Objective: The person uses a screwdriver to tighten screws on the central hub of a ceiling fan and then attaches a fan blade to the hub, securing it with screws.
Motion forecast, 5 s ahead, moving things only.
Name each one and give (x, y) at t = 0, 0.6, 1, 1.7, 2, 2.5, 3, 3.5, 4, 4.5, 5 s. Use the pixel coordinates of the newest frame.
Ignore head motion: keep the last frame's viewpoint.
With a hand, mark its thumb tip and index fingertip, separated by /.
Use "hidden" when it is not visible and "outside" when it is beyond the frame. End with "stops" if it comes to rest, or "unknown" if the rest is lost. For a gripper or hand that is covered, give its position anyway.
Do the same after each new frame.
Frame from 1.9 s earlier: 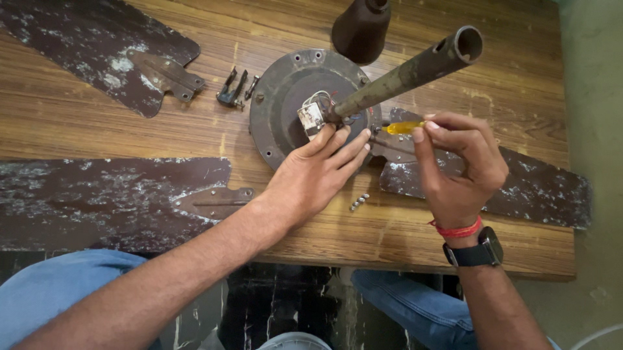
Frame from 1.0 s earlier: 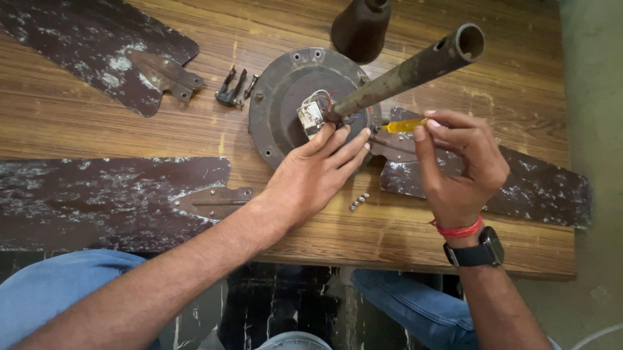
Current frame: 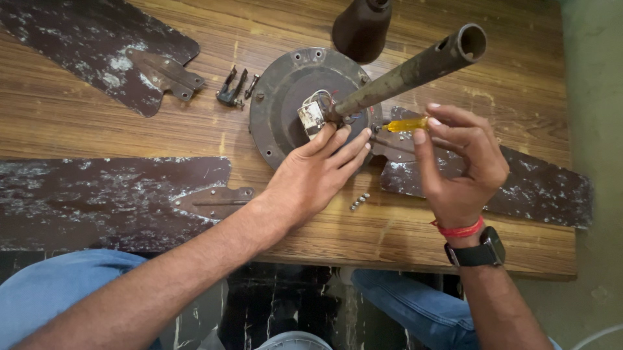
right hand: (420, 130)/(431, 128) (422, 127)/(432, 127) (422, 127)/(431, 131) (416, 129)/(432, 126) (421, 125)/(431, 126) (421, 126)/(434, 126) (421, 126)/(435, 130) (420, 127)/(433, 132) (418, 128)/(434, 135) (425, 126)/(434, 130) (404, 133)/(411, 112)

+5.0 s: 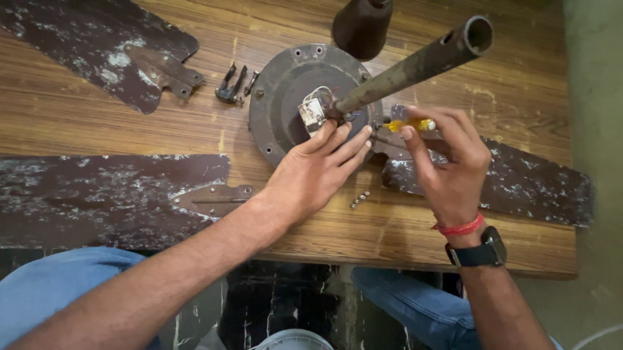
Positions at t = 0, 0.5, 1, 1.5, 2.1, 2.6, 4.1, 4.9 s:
yellow-handled screwdriver: (405, 125) (408, 125) (410, 124) (415, 163) (388, 195) (419, 174) (400, 161) (398, 156)
small metal screw: (367, 192) (367, 192) (367, 192) (367, 192) (368, 198) (391, 171) (373, 146) (370, 146)
left hand: (334, 174)/(363, 139) (334, 172)/(361, 135) (338, 172)/(363, 138) (332, 185)/(365, 140) (341, 180)/(367, 142) (341, 175)/(365, 145) (329, 185)/(344, 168) (324, 186)/(346, 167)
right hand: (405, 130)/(411, 108) (410, 122)/(417, 112) (406, 119)/(416, 112) (413, 173)/(396, 170) (375, 206)/(373, 195) (404, 181)/(402, 167) (378, 153)/(375, 141) (371, 152)/(380, 143)

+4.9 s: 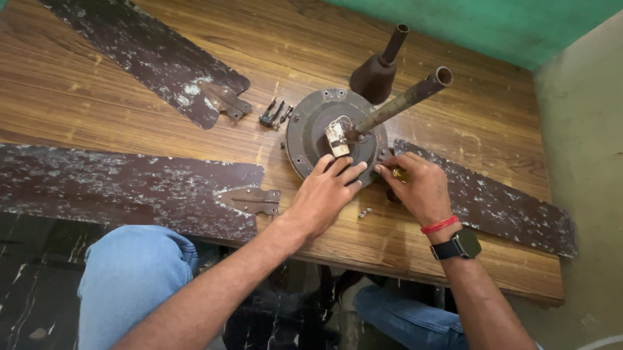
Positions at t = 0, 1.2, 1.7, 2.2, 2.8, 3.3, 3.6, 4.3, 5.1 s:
yellow-handled screwdriver: (399, 173) (422, 162) (427, 157) (411, 150) (405, 154) (404, 154) stops
left hand: (339, 195)/(358, 181) (335, 202)/(359, 174) (344, 214)/(366, 169) (347, 221)/(368, 170) stops
right hand: (378, 169)/(386, 163) (400, 159)/(401, 147) (435, 146)/(442, 130) (410, 151)/(424, 126) (398, 153)/(414, 136) (397, 154)/(412, 137) (407, 154)/(415, 126) (410, 163)/(420, 150) (406, 163)/(420, 151)

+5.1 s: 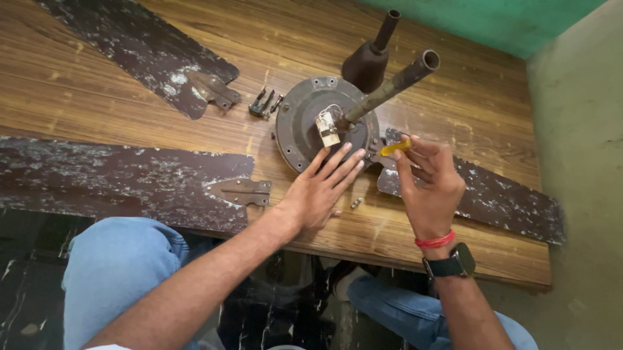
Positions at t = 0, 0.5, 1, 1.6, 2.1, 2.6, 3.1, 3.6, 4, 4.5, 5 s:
right hand: (398, 154)/(413, 142) (403, 153)/(419, 141) (405, 153)/(420, 141) (400, 153)/(415, 144) (406, 150)/(419, 135) stops

